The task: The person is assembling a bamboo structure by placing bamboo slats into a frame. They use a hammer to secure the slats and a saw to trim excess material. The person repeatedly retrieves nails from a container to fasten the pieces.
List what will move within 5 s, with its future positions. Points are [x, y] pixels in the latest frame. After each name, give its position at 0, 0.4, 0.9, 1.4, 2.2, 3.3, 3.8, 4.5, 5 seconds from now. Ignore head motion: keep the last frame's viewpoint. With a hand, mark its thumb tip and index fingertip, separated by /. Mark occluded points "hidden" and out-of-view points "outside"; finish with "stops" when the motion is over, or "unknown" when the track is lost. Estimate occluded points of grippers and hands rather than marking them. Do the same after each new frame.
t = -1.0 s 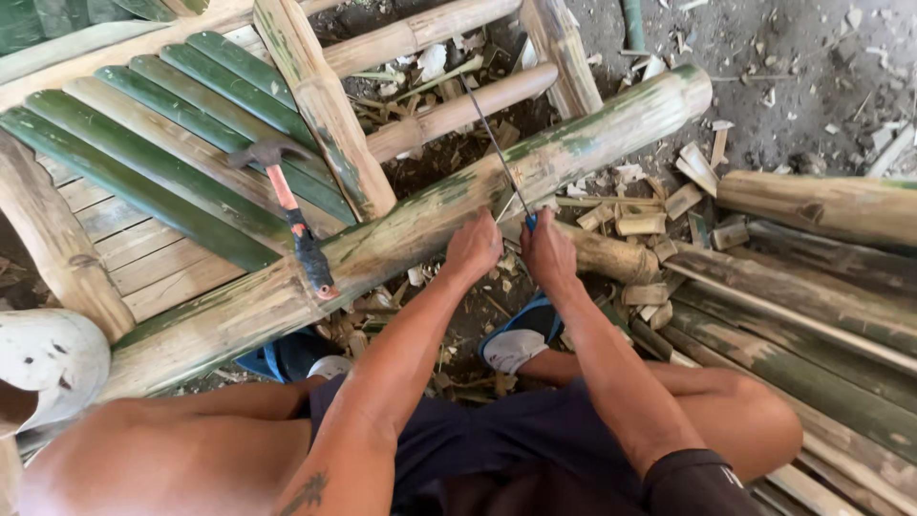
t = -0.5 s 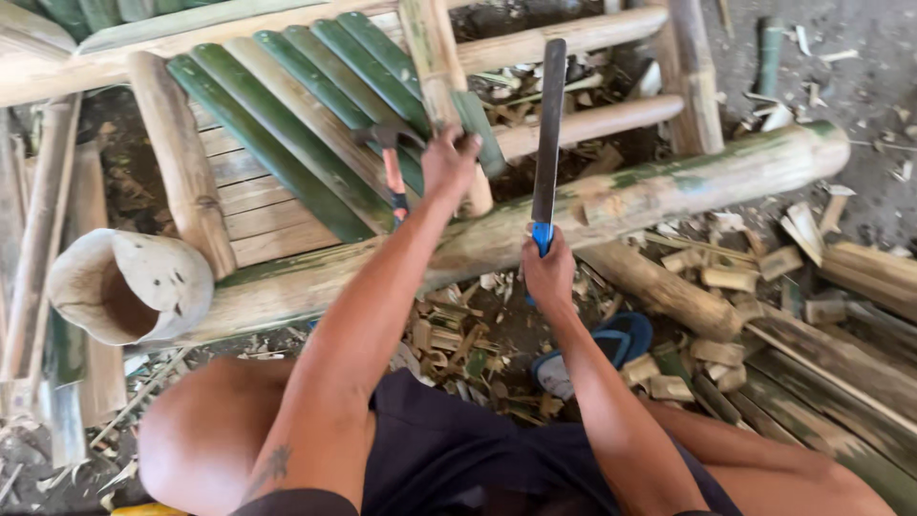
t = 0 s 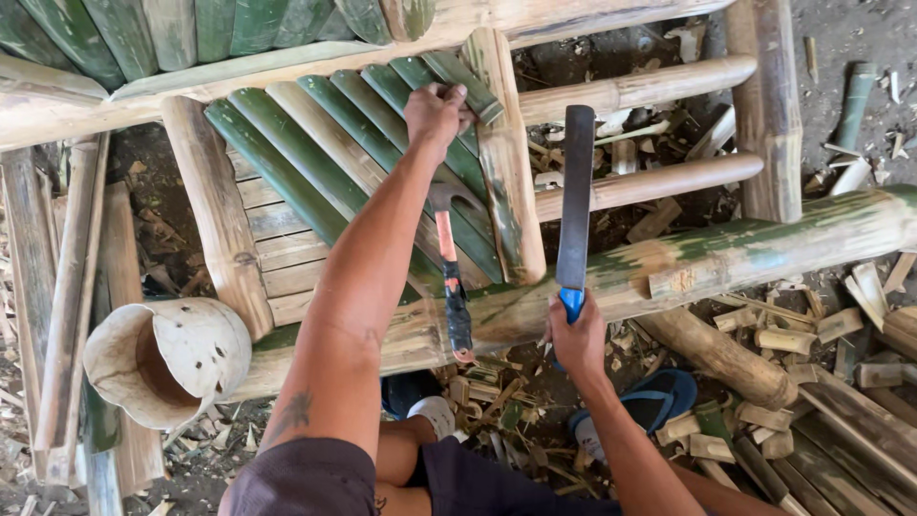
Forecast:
machete with blue handle: [576, 215] [579, 212] [579, 215] [500, 170] [490, 141] [758, 302] [734, 284] [691, 299] [738, 264]
short green bamboo slat: [463, 86] [473, 84] [476, 87] [472, 82] [483, 92] [658, 293] [653, 285] [638, 282] [654, 270]
left hand: [460, 88]/[458, 95] [450, 86]/[476, 63] [459, 92]/[470, 63] [457, 81]/[469, 57] [451, 84]/[457, 63] [642, 303]/[635, 300] [632, 294]/[636, 307] [626, 288]/[629, 298] [632, 269]/[633, 268]
right hand: [555, 300]/[560, 301] [554, 293]/[562, 298] [556, 292]/[562, 295] [510, 275]/[531, 224] [500, 242]/[516, 183] [707, 389]/[717, 385] [698, 351]/[724, 342] [684, 341]/[709, 328] [696, 351]/[713, 341]

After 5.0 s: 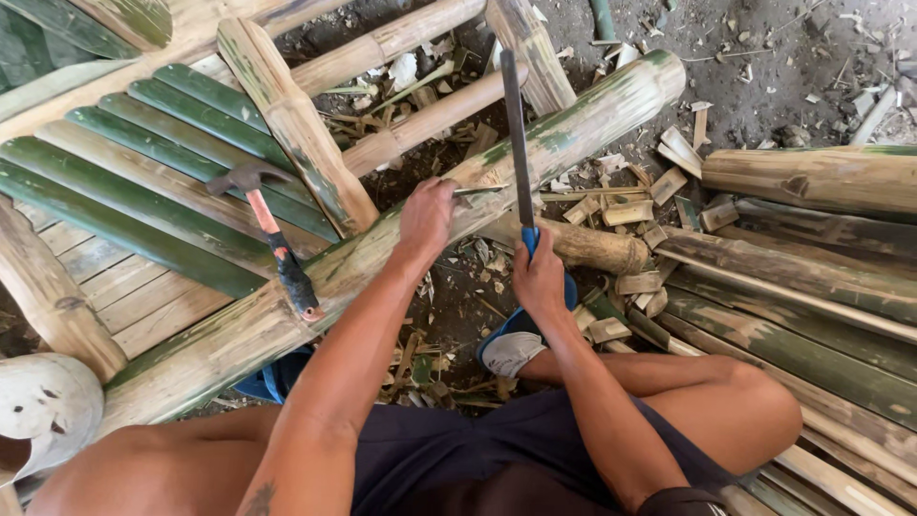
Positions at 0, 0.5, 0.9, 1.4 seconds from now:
machete with blue handle: [519, 155] [498, 154] [607, 109] [483, 127]
short green bamboo slat: [473, 191] [480, 184] [489, 179] [479, 182]
left hand: [455, 196]/[456, 196] [463, 185]/[464, 181] [458, 188]/[466, 177] [457, 186]/[457, 188]
right hand: [520, 243]/[532, 229] [517, 231]/[526, 223] [554, 221]/[568, 206] [523, 223]/[534, 210]

